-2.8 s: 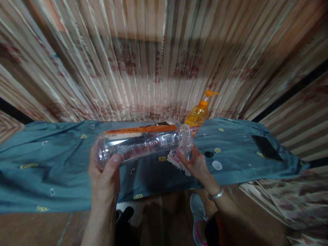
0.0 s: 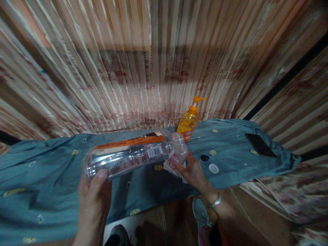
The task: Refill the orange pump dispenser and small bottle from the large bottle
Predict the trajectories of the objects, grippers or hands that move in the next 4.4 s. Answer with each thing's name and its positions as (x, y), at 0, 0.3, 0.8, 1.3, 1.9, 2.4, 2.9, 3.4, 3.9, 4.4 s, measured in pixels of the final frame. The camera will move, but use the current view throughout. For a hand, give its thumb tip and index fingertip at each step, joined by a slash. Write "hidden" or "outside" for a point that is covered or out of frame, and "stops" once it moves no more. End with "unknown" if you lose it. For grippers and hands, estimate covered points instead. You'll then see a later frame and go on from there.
left hand: (109, 164)/(101, 148) (109, 168)/(99, 151) (109, 168)/(98, 157) (107, 168)/(98, 158) (109, 173)/(93, 157) (112, 172)/(94, 156) (112, 171)/(94, 156) (110, 173)/(93, 157) (112, 169)/(95, 158) (112, 170)/(94, 152)

